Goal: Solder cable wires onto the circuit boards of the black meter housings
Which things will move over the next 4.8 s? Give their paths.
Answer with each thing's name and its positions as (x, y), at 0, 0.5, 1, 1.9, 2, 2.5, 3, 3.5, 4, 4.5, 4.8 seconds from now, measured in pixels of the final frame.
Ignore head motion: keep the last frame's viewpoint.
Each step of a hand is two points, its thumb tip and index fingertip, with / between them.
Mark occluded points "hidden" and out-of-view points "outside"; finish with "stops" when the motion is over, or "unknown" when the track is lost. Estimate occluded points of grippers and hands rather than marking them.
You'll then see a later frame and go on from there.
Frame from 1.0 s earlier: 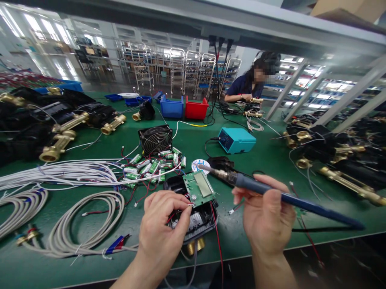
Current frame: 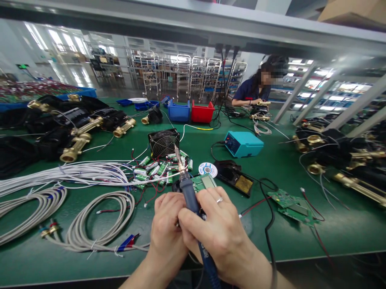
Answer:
blue soldering iron: (196, 217) (223, 209) (225, 211) (285, 205) (284, 204) (276, 201) (275, 201) (276, 199) (300, 202) (287, 242) (279, 244)
left hand: (189, 205)/(194, 218) (195, 209)/(200, 216) (197, 209)/(201, 217) (196, 208)/(198, 216) (195, 207)/(198, 217) (195, 208)/(199, 217) (195, 207)/(199, 217) (195, 208)/(198, 217) (195, 209)/(198, 218) (196, 213)/(194, 216) (194, 213)/(192, 216)
right hand: (186, 214)/(183, 221) (212, 209)/(208, 215) (210, 210)/(208, 215) (292, 197)/(273, 196) (292, 194)/(272, 197) (278, 191)/(264, 197) (276, 190)/(263, 197) (276, 188)/(263, 195) (308, 193)/(290, 195) (268, 223)/(267, 222) (264, 229)/(260, 224)

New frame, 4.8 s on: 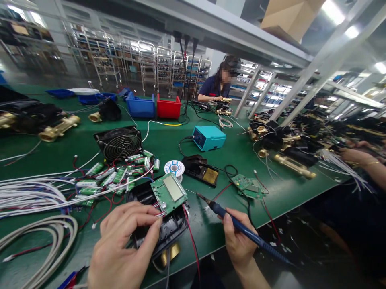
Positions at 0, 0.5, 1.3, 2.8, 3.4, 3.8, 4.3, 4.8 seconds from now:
blue soldering iron: (238, 223) (237, 226) (243, 211) (237, 197) (194, 193) (193, 193) (196, 197) (240, 193)
left hand: (157, 219)/(155, 222) (156, 218)/(155, 223) (155, 215)/(158, 223) (153, 214)/(158, 225) (152, 216)/(157, 225) (154, 217)/(157, 224) (158, 211)/(161, 220) (157, 209)/(161, 220)
right hand: (226, 214)/(223, 210) (225, 217)/(223, 213) (242, 198)/(232, 205) (236, 191)/(229, 184) (173, 192)/(174, 177) (175, 193)/(176, 179) (177, 192)/(177, 180) (249, 186)/(230, 187)

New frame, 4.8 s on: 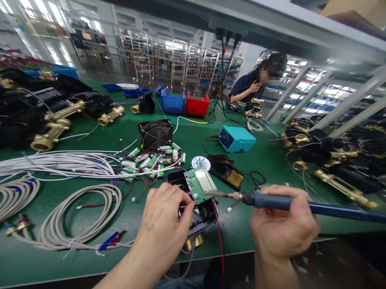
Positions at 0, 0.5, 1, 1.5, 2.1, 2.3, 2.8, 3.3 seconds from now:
blue soldering iron: (282, 203) (268, 198) (266, 197) (274, 198) (266, 195) (265, 195) (277, 196) (287, 189)
right hand: (296, 197)/(270, 194) (273, 188)/(254, 194) (271, 187)/(254, 194) (280, 188)/(262, 192) (271, 186)/(253, 192) (269, 185)/(252, 192) (283, 188)/(265, 191) (293, 181)/(283, 187)

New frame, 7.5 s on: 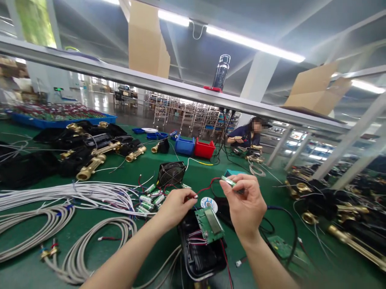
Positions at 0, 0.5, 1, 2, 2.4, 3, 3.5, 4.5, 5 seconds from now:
green and white battery with lead: (228, 181) (243, 195) (234, 200) (258, 257) (257, 264) (256, 278) outside hidden hidden
left hand: (195, 198)/(199, 198) (192, 196)/(193, 197) (189, 187)/(189, 188) (214, 281)/(229, 281) unknown
right hand: (224, 179)/(232, 190) (232, 189)/(235, 191) (222, 194)/(227, 196) (250, 238)/(252, 251) (223, 245)/(223, 243) (241, 234)/(235, 231) (243, 253)/(235, 251) (235, 257)/(231, 269) (229, 264)/(227, 271)

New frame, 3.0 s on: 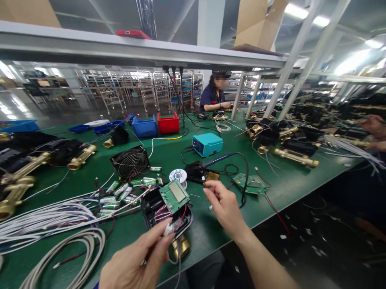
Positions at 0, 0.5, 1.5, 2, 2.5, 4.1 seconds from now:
green and white battery with lead: (214, 218) (207, 236) hidden hidden (204, 196) (212, 201)
right hand: (205, 188)/(201, 188) (198, 207)/(191, 208) (190, 214)/(189, 225) (189, 221)/(189, 226) (212, 186)/(205, 190) (220, 189)/(216, 184)

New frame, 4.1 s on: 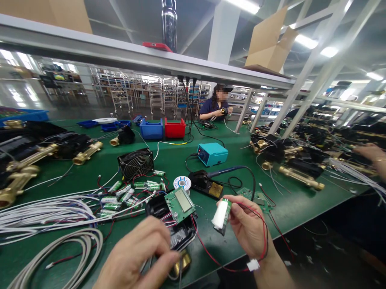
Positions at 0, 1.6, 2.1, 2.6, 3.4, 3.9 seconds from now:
green circuit board with LCD: (180, 204) (148, 193) (180, 197) hidden hidden hidden
black meter housing with brass pipe: (173, 224) (173, 224) (181, 231) (180, 243) (175, 269) (177, 270)
green and white battery with lead: (222, 215) hidden hidden hidden hidden outside
coiled grey cable with red and blue tags: (57, 261) (57, 261) (57, 261) (56, 271) (99, 251) (140, 244)
left hand: (175, 239)/(174, 245) (154, 207)/(135, 174) (178, 207)/(173, 178) (28, 270)/(25, 273) (107, 209)/(107, 206) (153, 213)/(160, 217)
right hand: (231, 204)/(225, 198) (165, 201)/(169, 190) (174, 202)/(171, 202) unknown

